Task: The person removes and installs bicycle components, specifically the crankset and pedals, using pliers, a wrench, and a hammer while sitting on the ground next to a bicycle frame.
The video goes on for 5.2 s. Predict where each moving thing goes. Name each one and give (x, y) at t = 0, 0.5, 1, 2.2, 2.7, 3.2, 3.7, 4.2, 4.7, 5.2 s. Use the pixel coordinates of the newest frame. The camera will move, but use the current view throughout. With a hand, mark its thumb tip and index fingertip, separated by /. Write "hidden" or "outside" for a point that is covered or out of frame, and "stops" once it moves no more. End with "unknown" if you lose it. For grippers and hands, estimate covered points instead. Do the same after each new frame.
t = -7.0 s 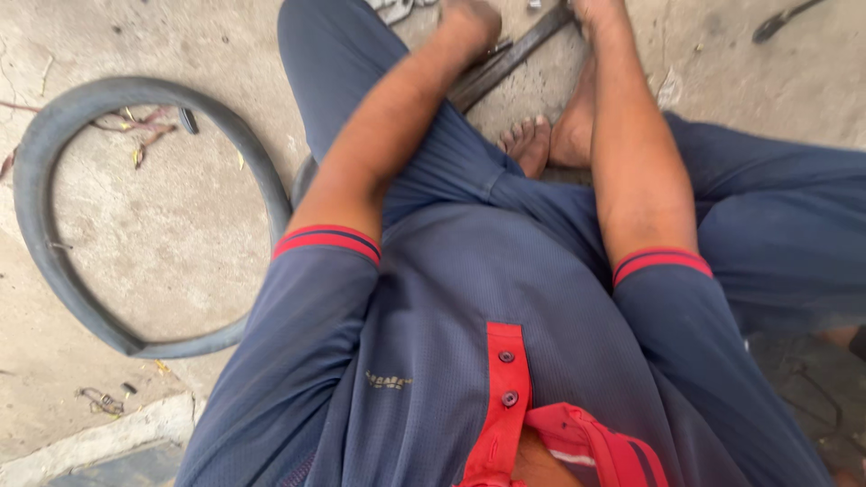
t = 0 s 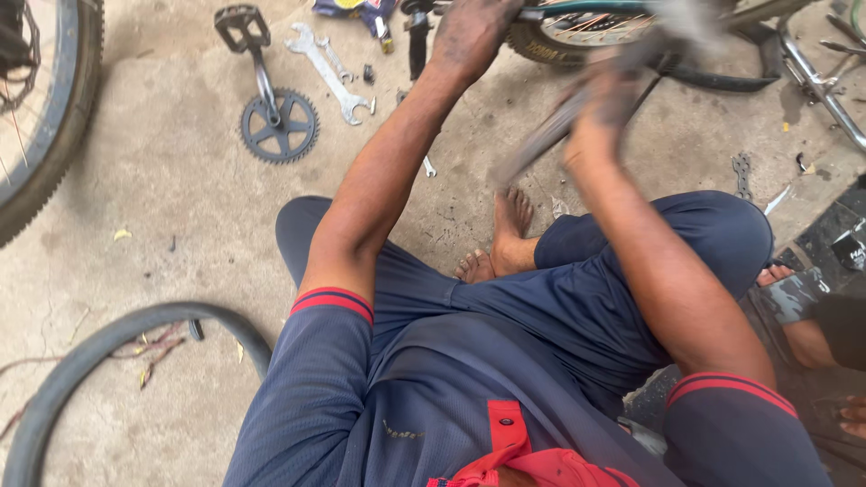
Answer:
hammer with wooden handle: (606, 84) (560, 102) (594, 93) (595, 133) (610, 126) (586, 126) (524, 188) (470, 188) (436, 205) (436, 205)
short dark metal rod: (528, 14) (527, 13) (502, 162) hidden hidden (524, 77) (418, 216) (388, 232) stops
bicycle pedal on black crank arm: (410, 92) (410, 92) (410, 92) (410, 92) (410, 92) (410, 92) (419, 117) (424, 131) (304, 98) (391, 73)
left hand: (502, 15)/(514, 3) (491, 21)/(494, 16) (474, 156)/(481, 157) unknown
right hand: (604, 40)/(602, 39) (549, 61)/(550, 66) (593, 33)/(576, 55) (607, 85)/(587, 110) (621, 90)/(606, 103) (585, 81)/(578, 100) (511, 153)/(504, 162) (468, 168)/(466, 175) (432, 241)/(435, 229) (448, 233)/(454, 220)

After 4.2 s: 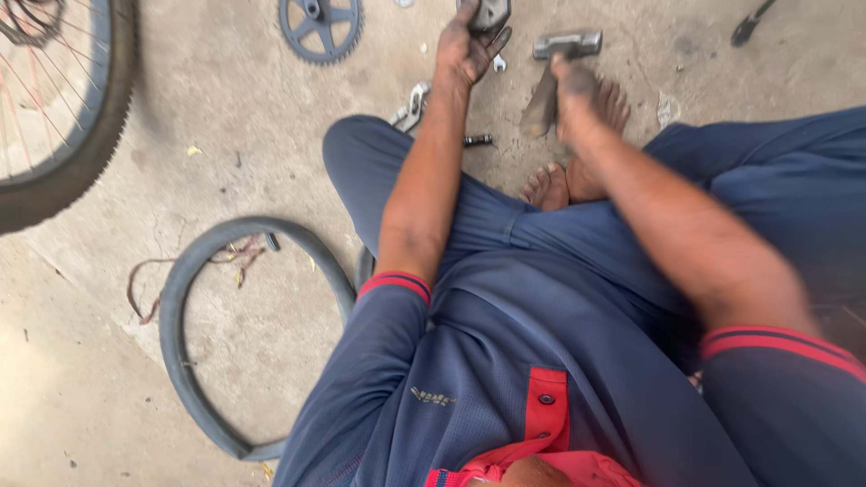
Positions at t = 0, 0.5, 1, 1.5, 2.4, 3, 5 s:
hammer with wooden handle: (552, 81) (510, 102) stops
bicycle pedal on black crank arm: (490, 14) outside outside outside hidden hidden outside
left hand: outside outside outside (596, 32)/outside (739, 130)/(725, 78) (328, 131)/(335, 126) outside
right hand: (552, 50)/(548, 58) (501, 145)/(505, 129) (521, 134)/(528, 118) (519, 131)/(526, 116) (529, 132)/(533, 113) (532, 144)/(539, 125) (564, 84)/(575, 65)

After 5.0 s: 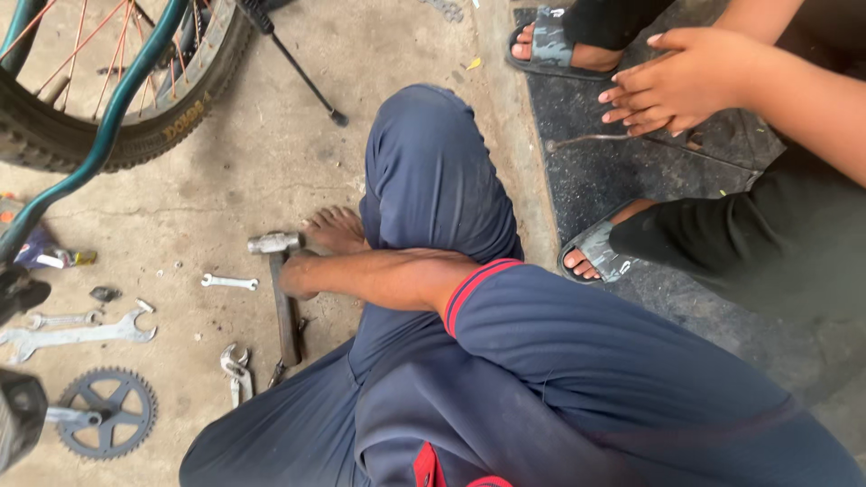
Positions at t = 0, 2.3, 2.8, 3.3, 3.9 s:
bicycle pedal on black crank arm: (18, 419) hidden hidden (77, 447) (223, 176)
right hand: (302, 249)/(295, 233) (327, 281)/(322, 270) (324, 285)/(317, 275) (274, 301)/(279, 287) (320, 290)/(317, 279)

